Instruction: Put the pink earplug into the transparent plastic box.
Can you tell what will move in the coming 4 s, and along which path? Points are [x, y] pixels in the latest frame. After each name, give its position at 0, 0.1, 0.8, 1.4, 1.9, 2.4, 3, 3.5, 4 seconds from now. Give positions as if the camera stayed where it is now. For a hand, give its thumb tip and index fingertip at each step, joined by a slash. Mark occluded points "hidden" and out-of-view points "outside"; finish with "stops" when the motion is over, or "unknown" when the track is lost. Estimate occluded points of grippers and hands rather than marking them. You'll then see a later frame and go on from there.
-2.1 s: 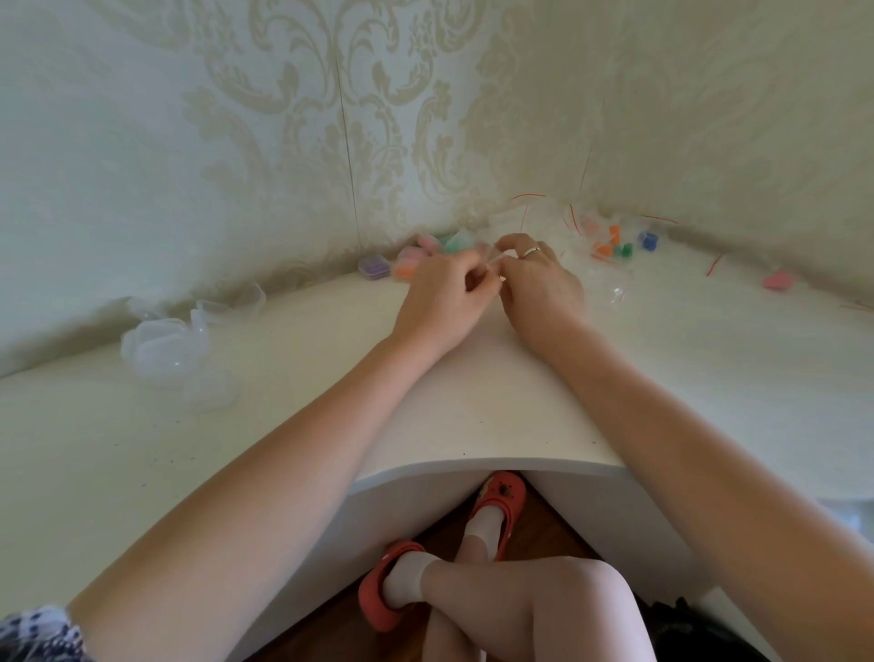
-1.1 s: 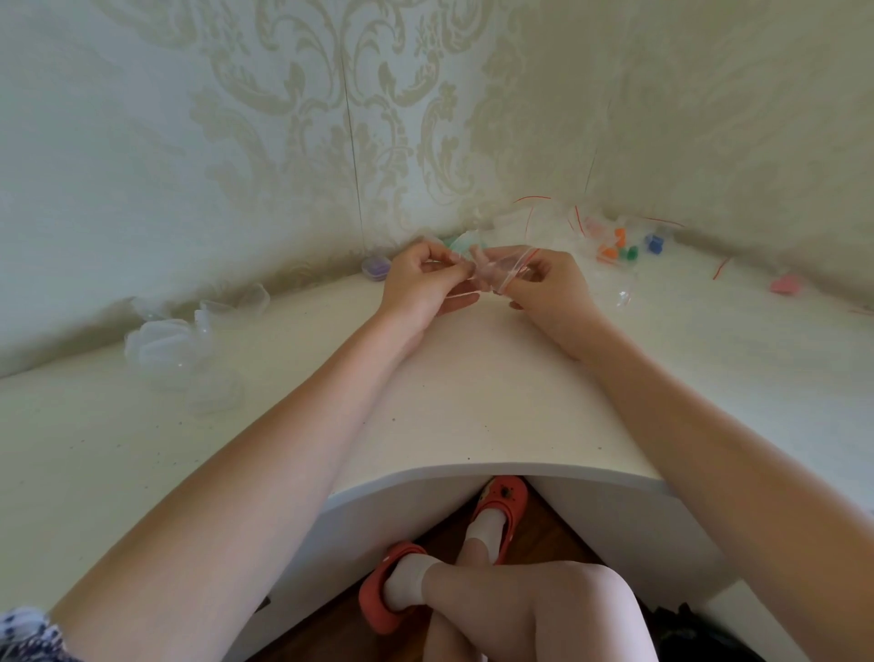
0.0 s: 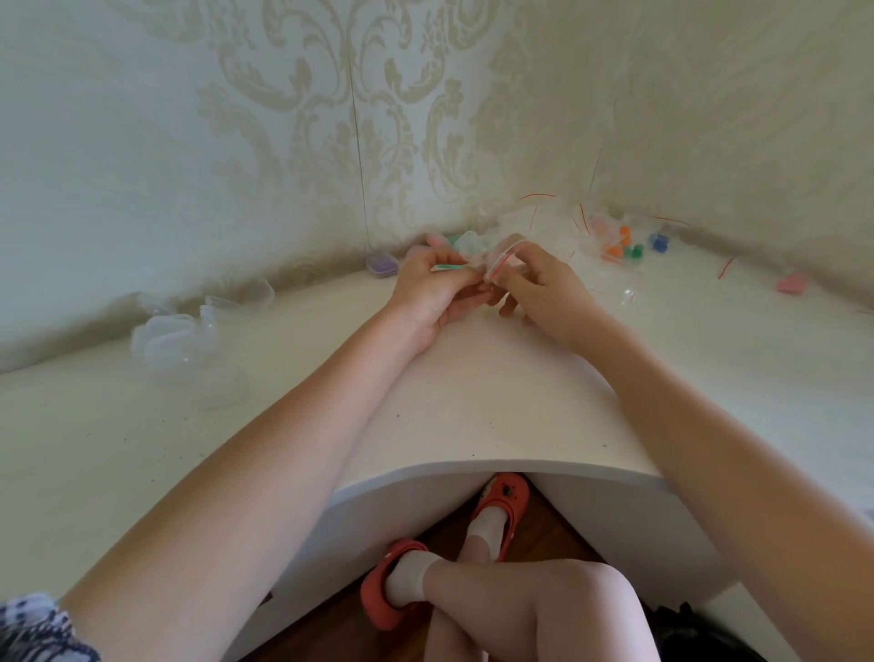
small clear zip bag with red seal: [501, 258] [498, 260] [473, 250] [532, 264] [532, 264] [532, 264] [532, 264] hidden hidden
pair of pale pink earplugs: [474, 284] [472, 283] [433, 278] hidden hidden hidden hidden hidden [430, 291]
small transparent plastic box: [257, 293] [257, 293] [257, 293] [257, 293] [262, 293] [266, 293] [394, 296] [410, 269] [434, 274]
left hand: [487, 270]/[470, 261] [483, 270]/[459, 255] [444, 265]/[435, 252] [456, 282]/[468, 278] [337, 301]/[346, 284] [270, 324]/[268, 313] [415, 307]/[411, 311] [428, 282]/[416, 289] [438, 262]/[451, 265]
right hand: [492, 268]/[486, 272] [489, 263]/[486, 271] [496, 254]/[491, 243] [564, 243]/[552, 246] [530, 243]/[519, 245] [427, 290]/[414, 284] [436, 270]/[433, 260] [451, 254]/[439, 254] [438, 284]/[422, 262]

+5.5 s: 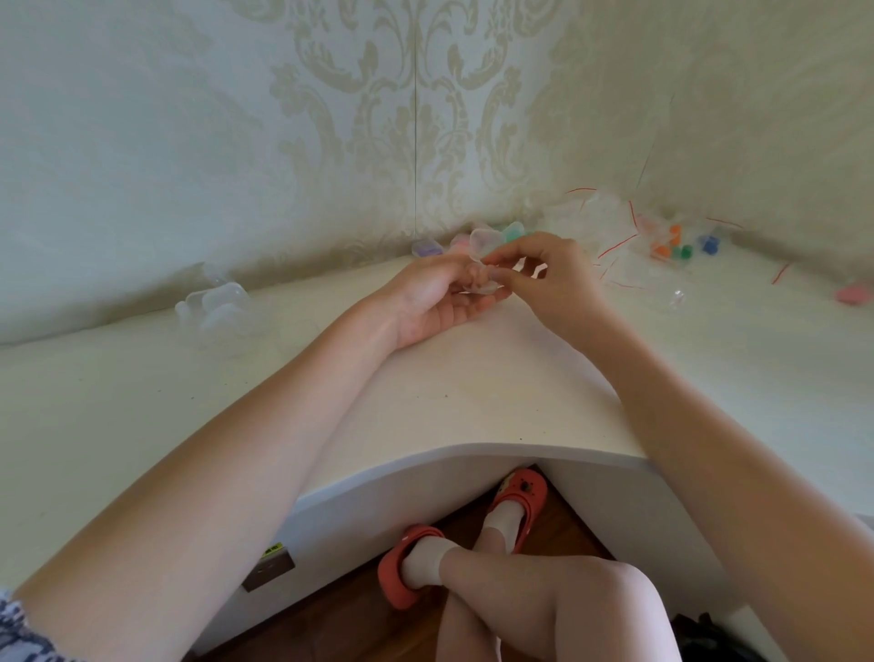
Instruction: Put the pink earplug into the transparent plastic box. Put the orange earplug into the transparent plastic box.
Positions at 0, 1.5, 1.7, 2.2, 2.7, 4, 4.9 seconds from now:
pair of pale pink earplugs: [483, 283] hidden [489, 267] hidden hidden [489, 244] [489, 244]
small transparent plastic box: [486, 263] [484, 274] [489, 265] [491, 247] hidden [489, 244] [489, 244]
zip bag of bright pink earplugs: [854, 293] [854, 293] [854, 293] [854, 293] [854, 293] [843, 283] [642, 223]
left hand: [487, 277]/[499, 267] [485, 273]/[497, 268] [489, 255]/[502, 254] [459, 266]/[473, 265] [440, 273]/[454, 273] [712, 296]/[677, 278] [642, 226]/[624, 215]
right hand: [487, 270]/[484, 263] [472, 288]/[469, 257] [480, 274]/[487, 243] [488, 251]/[492, 236] [490, 266]/[468, 252] [818, 288]/[817, 271] [637, 228]/[617, 219]

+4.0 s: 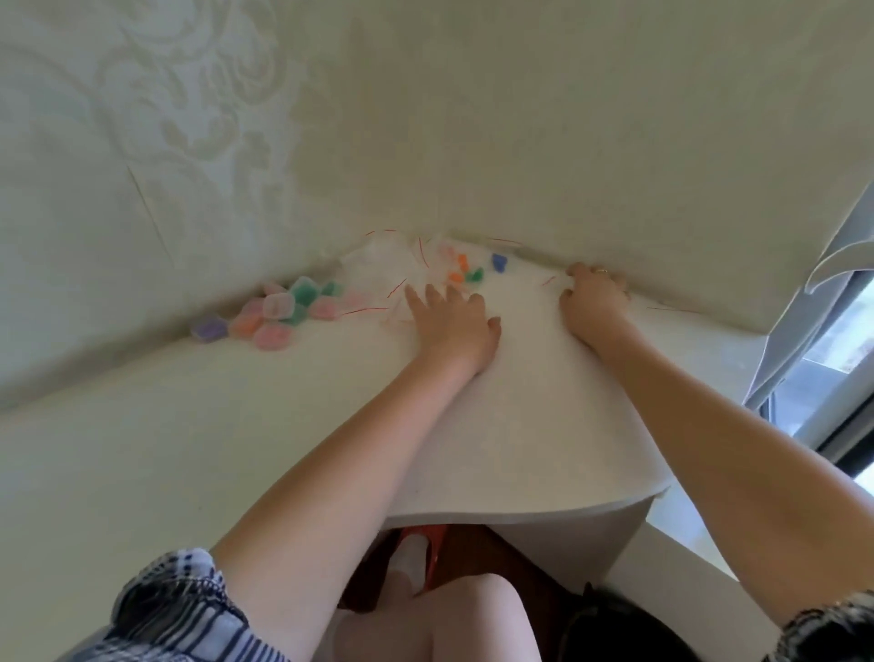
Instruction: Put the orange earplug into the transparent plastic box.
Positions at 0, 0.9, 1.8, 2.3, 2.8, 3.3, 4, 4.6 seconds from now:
pair of orange earplugs: hidden hidden [523, 259] [496, 313] [482, 312] stops
small clear zip bag with red seal: hidden hidden [511, 265] [487, 322] [472, 319] stops
zip bag of orange earplugs: [456, 277] hidden [478, 289] [434, 346] stops
zip bag of green earplugs: [474, 276] hidden [527, 310] [517, 356] [502, 352] stops
zip bag of blue earplugs: [500, 262] hidden [539, 260] [520, 284] [499, 308] stops
zip bag of bright pink earplugs: [590, 283] [441, 251] [463, 294] [483, 334] hidden hidden [477, 330] [477, 330]
zip bag of light pink earplugs: [445, 254] hidden [504, 281] hidden hidden hidden hidden hidden
bunch of empty clear zip bags: [382, 268] [382, 268] [382, 268] [366, 268] [432, 248] [448, 254] [463, 246] [464, 248]
small box of pink earplugs: [355, 300] [355, 300] [355, 300] [355, 300] [355, 300] [355, 300] [456, 265] hidden
left hand: [492, 316]/[469, 303] [439, 257]/[426, 247] [436, 292]/[476, 282] [417, 329]/[396, 272] [467, 297]/[465, 266] [416, 275]/[405, 281] [444, 285]/[441, 255] [417, 262]/[399, 263]
right hand: [576, 290]/[576, 274] [439, 257]/[424, 250] [513, 275]/[500, 272] [489, 326]/[474, 323] [490, 324]/[480, 324] [474, 324]/[466, 319] [488, 326]/[470, 321] [488, 328]/[468, 322]

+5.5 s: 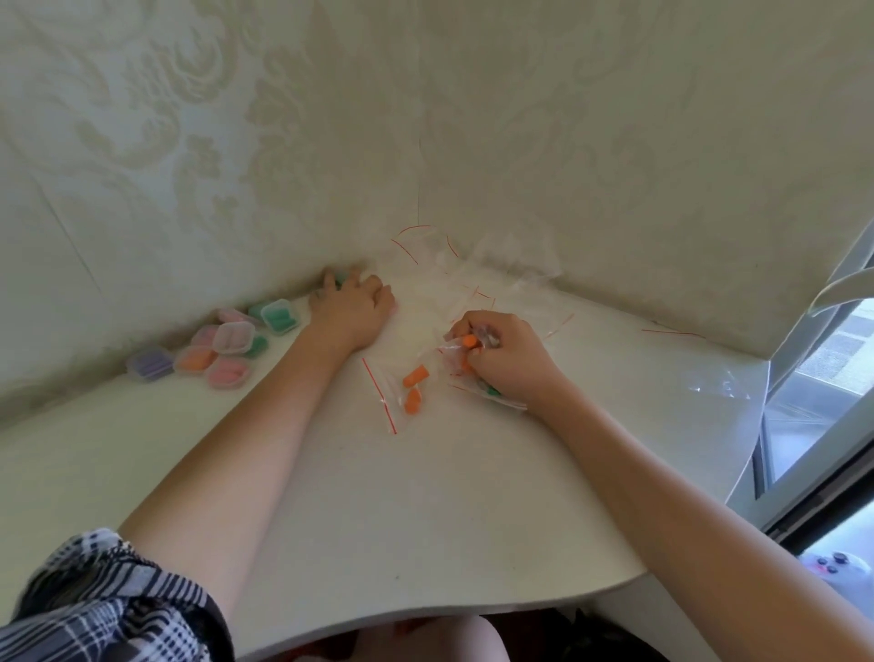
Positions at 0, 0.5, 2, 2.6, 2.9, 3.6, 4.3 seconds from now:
pair of orange earplugs: [468, 343] [458, 347] [316, 404] hidden hidden hidden hidden
small clear zip bag with red seal: [457, 349] [449, 357] [304, 407] [234, 398] [180, 374] [190, 371] [188, 376]
zip bag of green earplugs: [492, 389] [475, 401] [386, 396] stops
zip bag of blue earplugs: [486, 337] [475, 347] [516, 374] stops
small box of green earplugs: [336, 281] [256, 317] [245, 321] stops
left hand: [388, 295]/[375, 290] [320, 330]/[316, 320] [300, 397]/[290, 383] [237, 387]/[223, 341] [189, 375]/[170, 399] [216, 377]/[211, 388] [206, 365]/[195, 395]
right hand: [473, 359]/[454, 355] [469, 353]/[453, 356] [392, 333]/[406, 360] [235, 433]/[236, 421] [216, 372]/[216, 373] [213, 406]/[241, 403] [202, 386]/[208, 403]

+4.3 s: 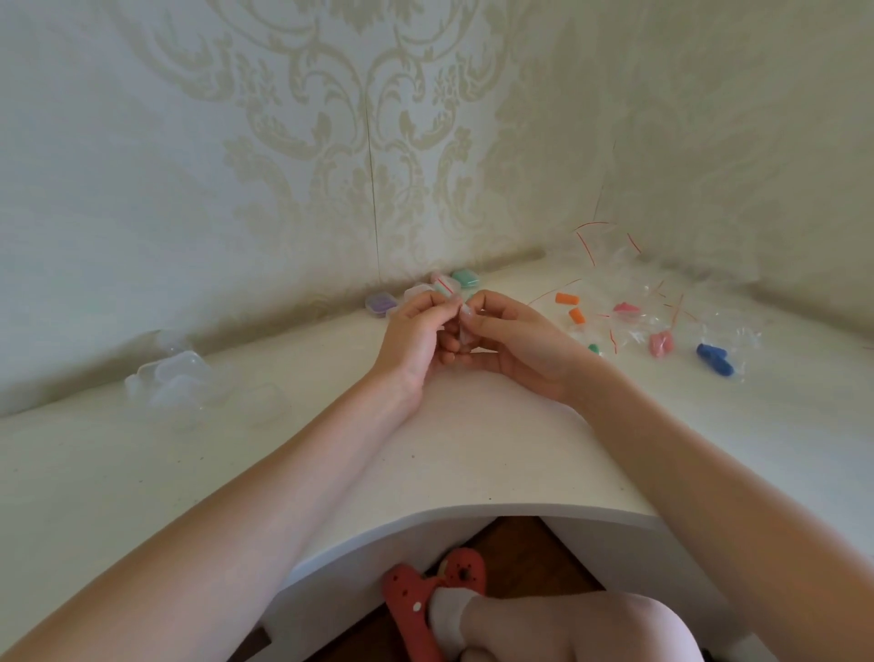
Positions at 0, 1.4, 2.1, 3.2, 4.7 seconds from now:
pair of orange earplugs: hidden hidden [451, 318] [454, 314] [572, 239]
small clear zip bag with red seal: [452, 303] [461, 298] [463, 312] [442, 294] [612, 254]
left hand: [459, 299]/[458, 317] [456, 305]/[454, 333] [435, 298]/[434, 302] [408, 291]/[409, 298] [448, 315]/[456, 296]
right hand: [459, 313]/[468, 325] [482, 323]/[452, 308] [455, 328]/[452, 341] [454, 323]/[452, 310] [578, 234]/[574, 234]

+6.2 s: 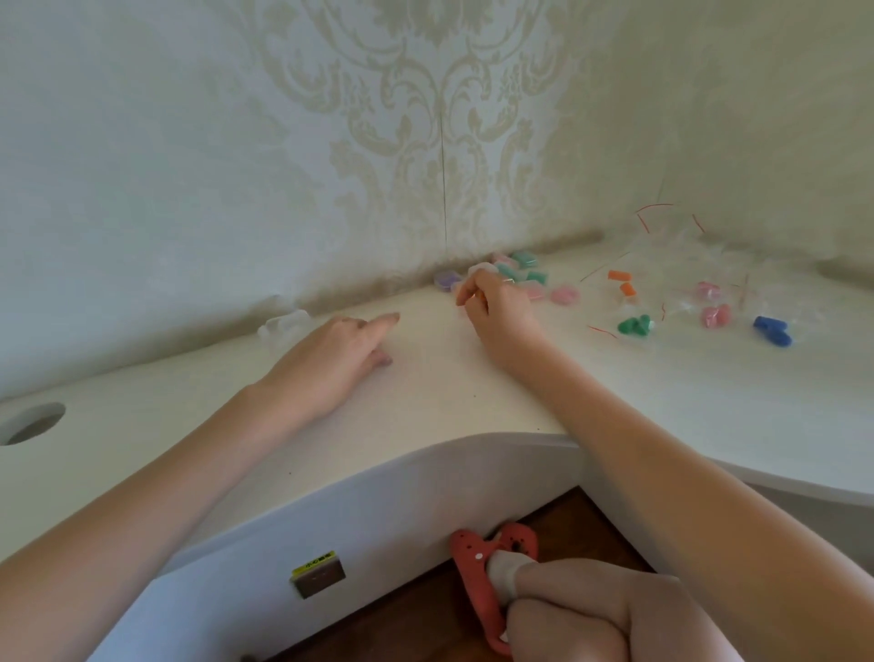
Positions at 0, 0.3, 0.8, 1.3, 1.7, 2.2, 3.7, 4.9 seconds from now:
small transparent plastic box: [384, 345] [444, 303] [471, 289] [483, 280] [473, 286] [467, 292] [477, 286] [474, 285]
pair of orange earplugs: hidden [511, 305] [512, 301] [512, 297] [520, 283] [530, 266] [482, 280] [474, 292]
left hand: [392, 352]/[396, 313] [478, 317]/[441, 282] [498, 310]/[473, 265] [492, 302]/[473, 279] [476, 303]/[464, 282] [455, 290]/[452, 290] [476, 278]/[491, 276] [471, 282]/[487, 277]
right hand: [478, 300]/[463, 305] [498, 276]/[502, 307] [469, 283]/[494, 301] [501, 283]/[508, 294] [503, 270]/[491, 280] [518, 259]/[519, 241] [479, 288]/[473, 280] [474, 276]/[488, 283]

